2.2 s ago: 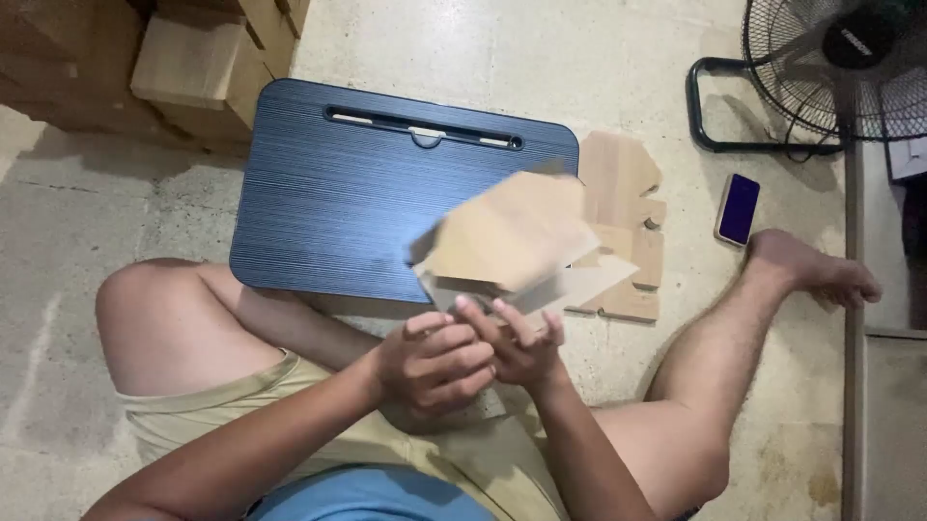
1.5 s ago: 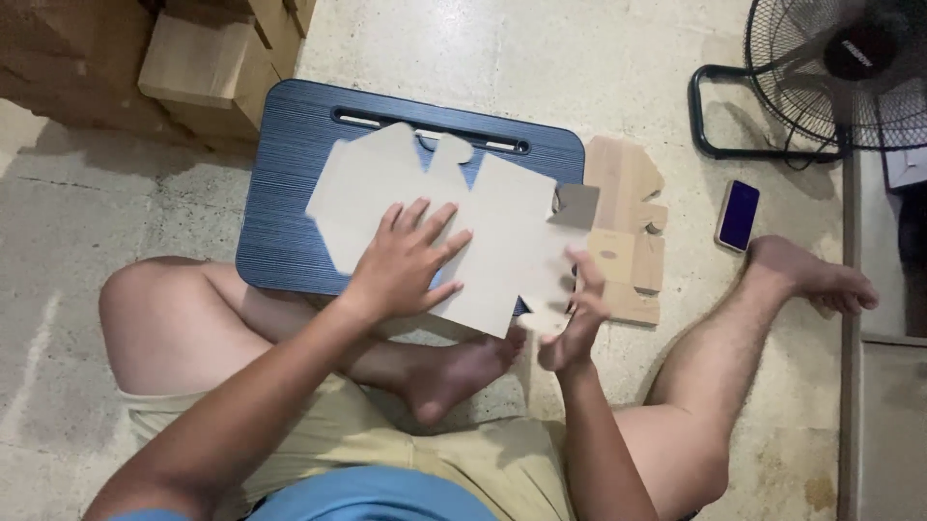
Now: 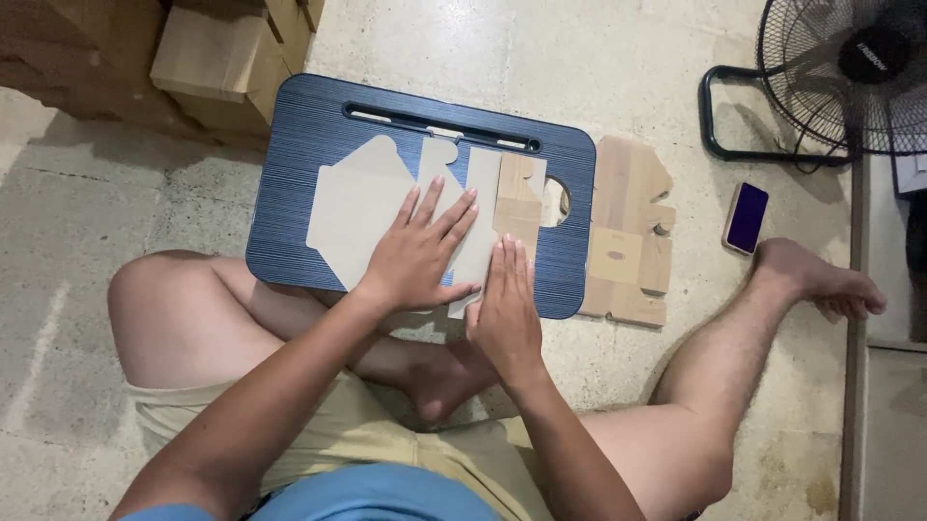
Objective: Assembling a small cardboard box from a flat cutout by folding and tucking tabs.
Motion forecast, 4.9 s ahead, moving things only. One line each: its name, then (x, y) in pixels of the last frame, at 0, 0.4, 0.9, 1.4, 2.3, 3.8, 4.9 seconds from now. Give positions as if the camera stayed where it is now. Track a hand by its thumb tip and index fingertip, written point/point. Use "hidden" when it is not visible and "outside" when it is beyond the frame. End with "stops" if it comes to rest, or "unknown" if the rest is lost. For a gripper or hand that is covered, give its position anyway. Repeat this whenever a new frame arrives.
wood-patterned cardboard box cutout: (435, 229) (461, 233) (473, 234) (427, 231) (412, 231) (422, 230) (476, 232)
left hand: (479, 290)/(479, 213) (481, 290)/(477, 213) (452, 282)/(467, 235) (318, 167)/(362, 166) (371, 211)/(340, 180) (420, 243)/(387, 207) (472, 294)/(435, 230)
right hand: (480, 300)/(497, 246) (574, 293)/(602, 255) (595, 286)/(594, 271) (471, 309)/(484, 247) (414, 301)/(450, 235) (512, 284)/(571, 221) (561, 280)/(556, 254)

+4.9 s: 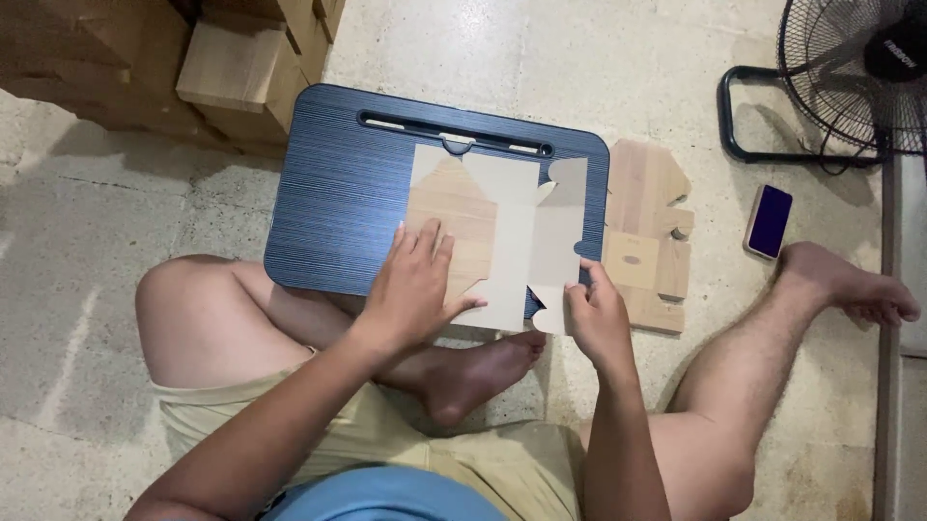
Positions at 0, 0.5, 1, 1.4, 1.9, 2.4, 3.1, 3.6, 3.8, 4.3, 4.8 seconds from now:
wood-patterned cardboard box cutout: (490, 239) (481, 242) (443, 240) (440, 239) (441, 237) (437, 238) (429, 239) (425, 241) (424, 242) (429, 241) (427, 250)
left hand: (485, 301)/(449, 237) (518, 347)/(528, 303) (453, 347)/(471, 262) (459, 331)/(472, 284) (467, 332)/(466, 288) (461, 297)/(476, 276) (455, 293)/(474, 276) (454, 294)/(471, 278) (454, 294)/(471, 277) (467, 288)/(466, 271) (406, 272)/(398, 243)
right hand: (575, 288)/(570, 261) (569, 287)/(571, 261) (529, 373)/(536, 284) (550, 320)/(539, 300) (533, 284)/(556, 244) (569, 247)/(597, 203) (555, 247)/(540, 235) (514, 212)/(504, 168) (490, 219)/(495, 151) (462, 253)/(470, 226) (436, 204)/(465, 197)

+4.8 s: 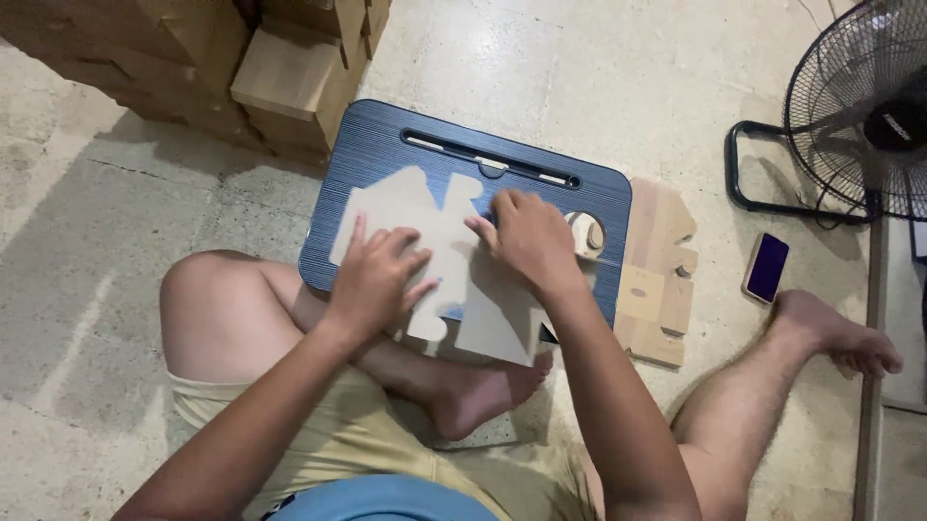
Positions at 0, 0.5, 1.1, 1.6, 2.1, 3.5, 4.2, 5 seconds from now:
wood-patterned cardboard box cutout: (456, 263) (471, 271) (474, 276) (472, 270) (479, 278) (478, 272) (475, 268) (461, 262)
left hand: (434, 283)/(429, 254) (452, 288)/(443, 260) (408, 274)/(410, 260) (383, 257)/(400, 254) (388, 258)/(389, 252) (384, 253)/(387, 253) (410, 268)/(392, 252) (391, 267)/(367, 249)
right hand: (472, 221)/(497, 216) (471, 232)/(479, 198) (446, 226)/(470, 239) (430, 220)/(434, 174) (423, 247)/(418, 240) (439, 362)/(434, 264) (459, 296)/(474, 250) (506, 308)/(530, 254)

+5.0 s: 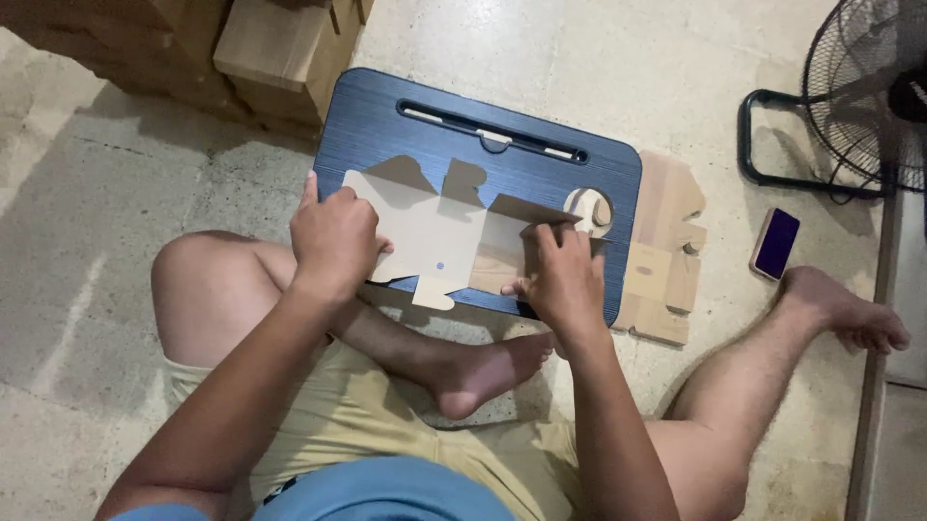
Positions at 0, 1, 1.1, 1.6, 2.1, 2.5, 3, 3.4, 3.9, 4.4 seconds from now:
wood-patterned cardboard box cutout: (461, 243) (472, 243) (473, 240) (476, 238) (472, 236) stops
left hand: (388, 249)/(362, 230) (500, 311)/(503, 291) (508, 286)/(509, 281) (506, 274)/(508, 276) (506, 265)/(510, 266) (512, 281)/(517, 279) (504, 290)/(513, 275) (410, 276)/(415, 272) (495, 284)/(490, 280) (470, 294)/(492, 237)
right hand: (508, 290)/(532, 233) (579, 326)/(582, 321) (581, 317)/(581, 314) (565, 289)/(573, 293) (570, 283)/(582, 292) (537, 275)/(546, 280) (541, 287)/(529, 287) (540, 282)/(525, 282) stops

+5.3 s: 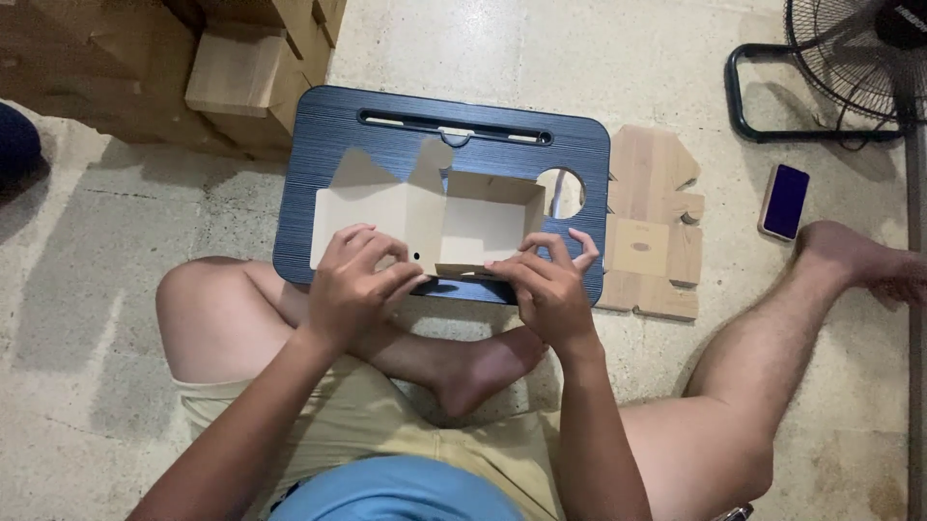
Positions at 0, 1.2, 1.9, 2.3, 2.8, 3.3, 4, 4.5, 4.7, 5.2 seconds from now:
wood-patterned cardboard box cutout: (435, 217) (456, 193) (465, 200) (453, 187) (454, 190) (459, 197) (464, 198) (466, 199) (466, 196) (492, 217)
left hand: (425, 274)/(419, 268) (449, 241)/(460, 248) (517, 330)/(489, 268) (424, 276)/(430, 274) (383, 286)/(374, 271) (390, 237)/(368, 246) (404, 246)/(387, 250) (416, 252)/(416, 222) (417, 243)/(420, 241) (449, 260)/(450, 255)
right hand: (506, 265)/(486, 268) (499, 266)/(491, 262) (544, 264)/(508, 248) (506, 267)/(482, 253) (465, 261)/(456, 265) (468, 252)/(437, 231) (467, 251)/(441, 233) (463, 245)/(438, 237) (503, 279)/(464, 271) (487, 249)/(493, 253)

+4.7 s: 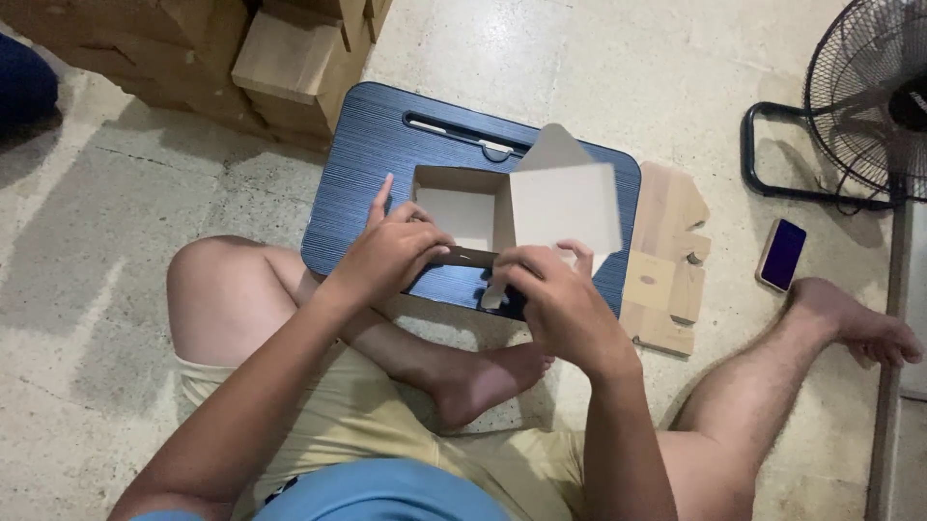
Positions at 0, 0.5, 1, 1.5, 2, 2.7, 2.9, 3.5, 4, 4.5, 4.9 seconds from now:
wood-patterned cardboard box cutout: (507, 211) (527, 235) (538, 232) (533, 222) (497, 226) (523, 332) (522, 341) (527, 354) (483, 279) (501, 288) (494, 287)
left hand: (449, 250)/(452, 248) (477, 271)/(479, 266) (474, 267)/(474, 261) (478, 266)/(476, 259) (503, 291)/(468, 209) (504, 401)/(526, 275) (505, 410)/(524, 283) (517, 426)/(543, 299) (438, 209)/(459, 237) (463, 241)/(446, 199) (497, 356)/(496, 234)
right hand: (533, 297)/(500, 285) (519, 265)/(524, 270) (512, 268)/(498, 257) (502, 256)/(491, 260) (517, 279)/(532, 263) (564, 324)/(585, 310) (545, 336)/(587, 312) (566, 333)/(585, 311) (519, 428)/(552, 308) (554, 287)/(564, 250) (529, 289)/(535, 266)

